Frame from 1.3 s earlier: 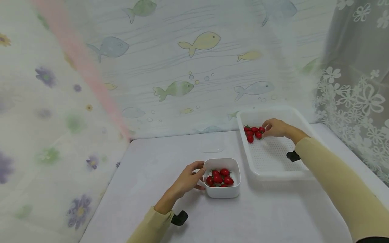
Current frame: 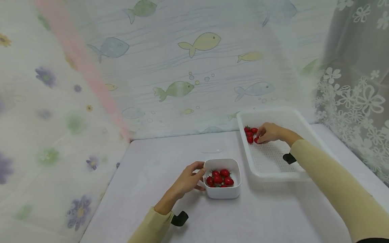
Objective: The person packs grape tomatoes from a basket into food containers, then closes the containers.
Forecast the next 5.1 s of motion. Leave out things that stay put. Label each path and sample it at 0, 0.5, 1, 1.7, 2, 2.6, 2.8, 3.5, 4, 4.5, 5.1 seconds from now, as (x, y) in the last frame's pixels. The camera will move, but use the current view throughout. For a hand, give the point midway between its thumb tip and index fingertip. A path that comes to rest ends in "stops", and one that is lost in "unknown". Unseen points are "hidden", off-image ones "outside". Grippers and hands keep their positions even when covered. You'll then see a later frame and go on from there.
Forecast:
red grape tomato: (257, 140) (257, 136) (256, 135) (245, 142) (238, 147) (226, 159) (222, 164) (222, 172) (223, 179) stops
right hand: (256, 140) (255, 136) (253, 135) (244, 143) (237, 148) (224, 160) (220, 165) (216, 175) (222, 169) (240, 147) (263, 125)

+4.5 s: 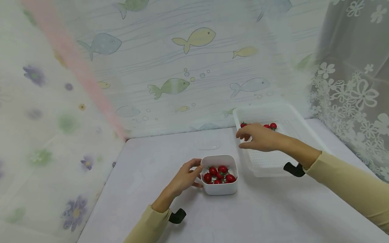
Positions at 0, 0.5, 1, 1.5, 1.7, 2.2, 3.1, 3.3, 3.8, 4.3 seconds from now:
red grape tomato: (274, 126) (274, 126) (274, 126) (274, 127) (273, 131) (271, 136) (259, 130) (255, 130) (247, 133) (237, 140)
right hand: (237, 143) (259, 121) (270, 119) (271, 124) (269, 128) (266, 135) (255, 129) (251, 128) (244, 132) (234, 141)

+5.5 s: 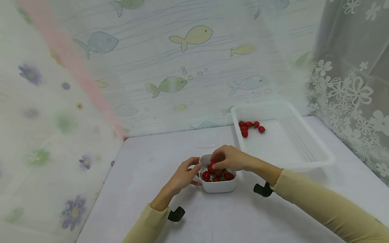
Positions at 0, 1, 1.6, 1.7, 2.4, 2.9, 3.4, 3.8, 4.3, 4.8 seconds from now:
red grape tomato: (261, 130) (261, 130) (261, 130) (261, 130) (261, 130) (261, 130) (261, 130) (255, 133) (250, 131) (249, 130)
right hand: (210, 164) (211, 166) (233, 138) (238, 133) (259, 117) (262, 120) (258, 129) (252, 133) (247, 130) (246, 129)

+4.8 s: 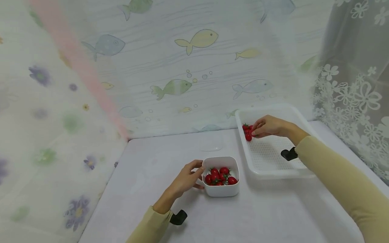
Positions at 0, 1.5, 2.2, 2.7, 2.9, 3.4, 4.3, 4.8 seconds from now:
red grape tomato: (253, 133) (230, 148) (218, 164) (217, 168) stops
right hand: (250, 132) (228, 148) (215, 165) (214, 172) (215, 173) (221, 164) (251, 129) (254, 128)

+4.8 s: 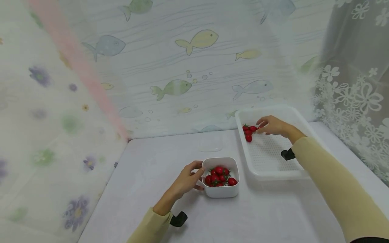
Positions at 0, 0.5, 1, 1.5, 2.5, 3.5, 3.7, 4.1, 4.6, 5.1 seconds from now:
red grape tomato: (249, 138) (249, 138) (249, 139) (248, 135) (245, 131) (235, 149) (230, 153) (219, 162) (211, 168) (210, 173)
right hand: (254, 128) (252, 134) (246, 136) (245, 134) (242, 129) (232, 147) (227, 152) (216, 162) (207, 168) (206, 171)

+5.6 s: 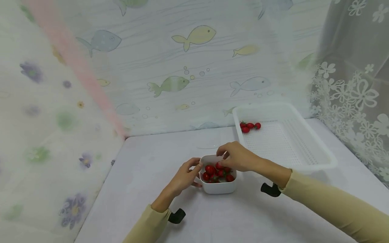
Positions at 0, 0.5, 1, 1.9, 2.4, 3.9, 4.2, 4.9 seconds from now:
red grape tomato: (258, 126) (258, 126) (258, 126) (258, 126) (258, 131) (249, 134) (248, 137) (238, 145)
right hand: (216, 160) (237, 138) (256, 116) (260, 122) (253, 129) (246, 133) (244, 136) (236, 145)

